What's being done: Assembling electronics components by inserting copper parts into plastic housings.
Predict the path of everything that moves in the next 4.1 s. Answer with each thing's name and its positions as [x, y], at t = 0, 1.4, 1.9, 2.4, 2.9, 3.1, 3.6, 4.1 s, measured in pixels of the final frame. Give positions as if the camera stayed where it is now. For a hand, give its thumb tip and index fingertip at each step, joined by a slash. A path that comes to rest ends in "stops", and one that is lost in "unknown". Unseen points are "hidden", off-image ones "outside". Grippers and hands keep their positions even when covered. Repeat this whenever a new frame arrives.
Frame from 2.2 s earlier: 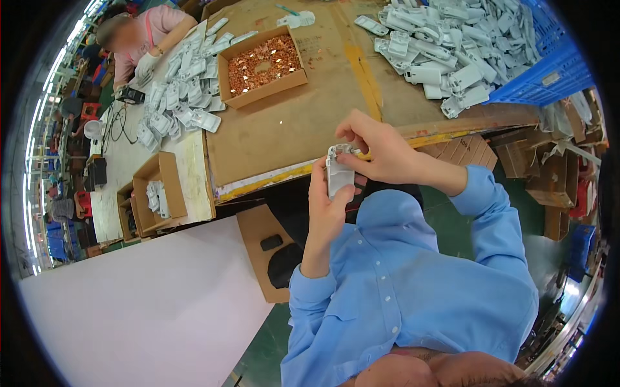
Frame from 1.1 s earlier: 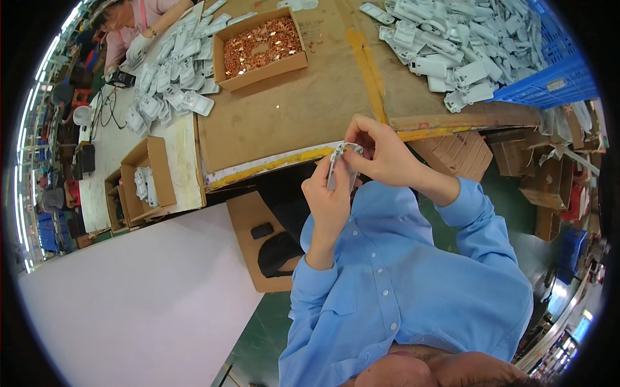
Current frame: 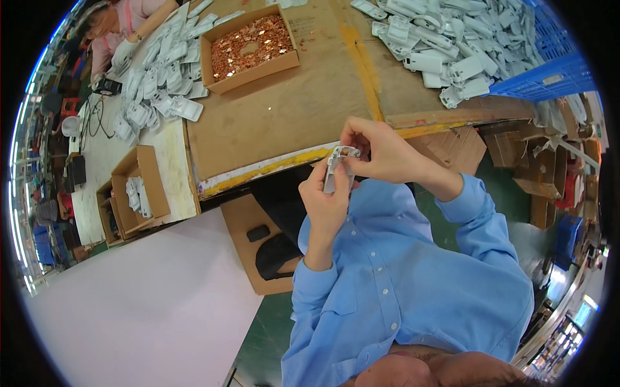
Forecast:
white plastic housing: [337, 168] [141, 117] hidden hidden hidden hidden hidden hidden
white plastic housing: [368, 9] [359, 6] [261, 61] [232, 159] [255, 164] [257, 163] [262, 165] hidden
left hand: [343, 163]/[347, 157] [135, 113]/[138, 121] [207, 103]/[217, 100] [244, 166]/[240, 154] [269, 171]/[264, 159] [270, 170]/[267, 159] [275, 170]/[271, 161] unknown
right hand: [348, 160]/[351, 148] [373, 18]/[372, 15] [306, 65]/[302, 59] [251, 37]/[248, 35] [255, 43]/[251, 41] [255, 46]/[252, 41] stops

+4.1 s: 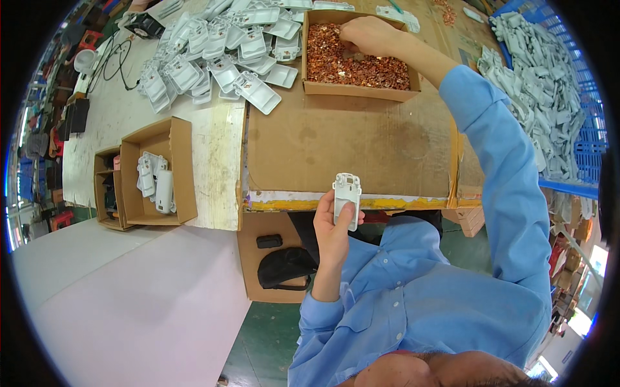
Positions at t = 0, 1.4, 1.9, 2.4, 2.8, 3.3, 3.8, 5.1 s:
white plastic housing: hidden [434, 217] [438, 229] [436, 233] [436, 236] [432, 237] [429, 234] [418, 217]
right hand: [353, 44]/[356, 42] [447, 213]/[447, 209] [451, 220]/[460, 208] [449, 224]/[458, 215] [449, 226]/[457, 217] [444, 226]/[454, 218] [441, 226]/[448, 215] [440, 219]/[444, 203]

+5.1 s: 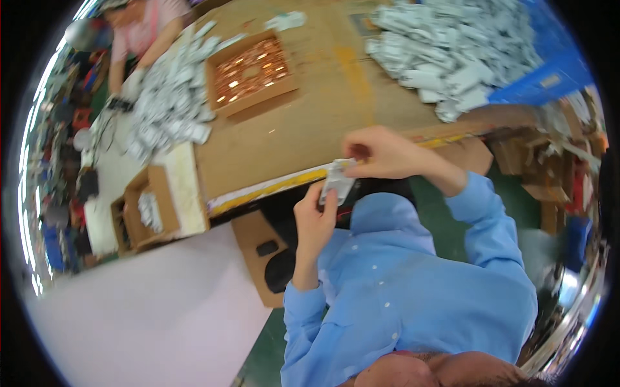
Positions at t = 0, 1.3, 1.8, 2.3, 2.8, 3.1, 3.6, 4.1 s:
white plastic housing: hidden [317, 116] [290, 198] [292, 209] [293, 211] [281, 198] [322, 189] [321, 198]
left hand: [334, 191]/[332, 185] [278, 154]/[289, 148] [283, 192]/[288, 184] [284, 202]/[291, 194] [287, 208]/[289, 197] [281, 195]/[280, 181] [322, 186]/[321, 172] [325, 194]/[322, 179]
right hand: [355, 174]/[356, 158] [339, 136]/[317, 109] [254, 100]/[249, 95] [252, 73]/[252, 71] [256, 73]/[257, 70] [258, 121]/[262, 118] [331, 190]/[329, 186] [327, 196]/[327, 189]

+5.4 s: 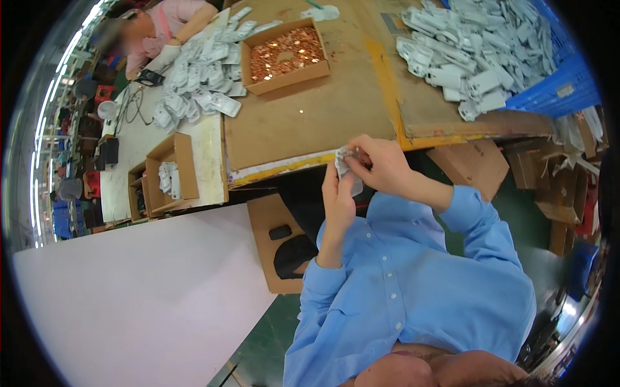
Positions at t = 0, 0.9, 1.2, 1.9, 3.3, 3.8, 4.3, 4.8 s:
white plastic housing: [348, 170] [352, 174] [352, 174] [356, 174] [239, 131] [183, 86] hidden hidden
white plastic housing: hidden hidden hidden hidden [416, 57] [421, 58] [316, 162] [290, 191]
left hand: [349, 171]/[351, 155] [346, 168]/[354, 159] [351, 165]/[358, 159] [354, 169]/[360, 164] [238, 136]/[231, 129] [193, 88]/[174, 88] [331, 167]/[309, 147] [296, 193]/[286, 180]
right hand: [349, 162]/[353, 152] [354, 162]/[361, 152] [356, 162]/[365, 155] [361, 166]/[367, 157] [410, 87]/[414, 57] [426, 76]/[423, 41] [328, 167]/[317, 137] [291, 50]/[288, 50]

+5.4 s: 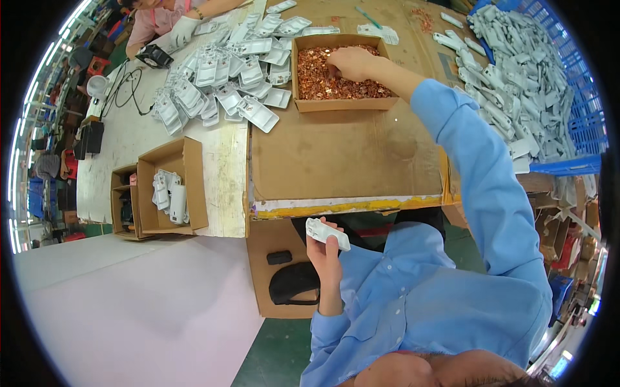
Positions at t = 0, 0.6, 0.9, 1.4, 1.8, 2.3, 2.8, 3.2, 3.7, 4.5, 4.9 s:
white plastic housing: [327, 234] [340, 222] [388, 223] [411, 231] [407, 233] [404, 232] [401, 233] [397, 233] [287, 150] hidden hidden
white plastic housing: [466, 108] [466, 108] [466, 108] [466, 108] [466, 108] [466, 108] [466, 108] [466, 108] [466, 108] [464, 102] [450, 110]
left hand: [332, 235]/[320, 218] [324, 223]/[340, 204] [360, 216]/[380, 200] [397, 226]/[402, 205] [399, 222]/[402, 215] [402, 222]/[403, 221] [399, 225]/[400, 222] [394, 226]/[394, 222] [283, 159]/[282, 162] [240, 131]/[229, 124] [347, 207]/[334, 195]
right hand: [342, 72]/[336, 75] [366, 117]/[371, 115] [396, 212]/[397, 208] [413, 214]/[419, 201] [412, 221]/[417, 208] [410, 221]/[416, 210] [409, 226]/[412, 213] [402, 225]/[407, 213] [428, 189]/[430, 174] [457, 122]/[461, 101] [442, 116]/[446, 100]

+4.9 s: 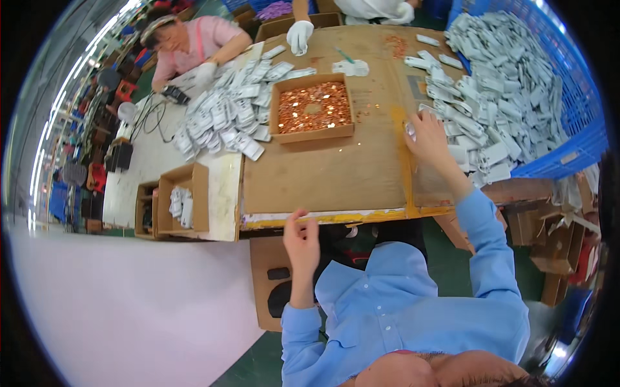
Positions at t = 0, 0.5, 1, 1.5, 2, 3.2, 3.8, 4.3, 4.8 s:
white plastic housing: [414, 128] [323, 227] [322, 241] [319, 238] [345, 224] [381, 238] [384, 242] [381, 246] [380, 245]
left hand: [315, 219]/[306, 209] [330, 229]/[332, 223] [332, 242]/[317, 229] [324, 239]/[314, 227] [343, 227]/[337, 211] [373, 244]/[371, 224] [379, 248]/[377, 228] [375, 241]/[379, 230] [382, 240]/[383, 231]
right hand: [408, 134]/[411, 119] [333, 168]/[338, 164] [311, 105]/[324, 96] [310, 110]/[317, 104] [369, 149]/[365, 153] [385, 236]/[387, 233] [385, 235]/[391, 228] [385, 239]/[389, 228] [386, 238]/[393, 233]

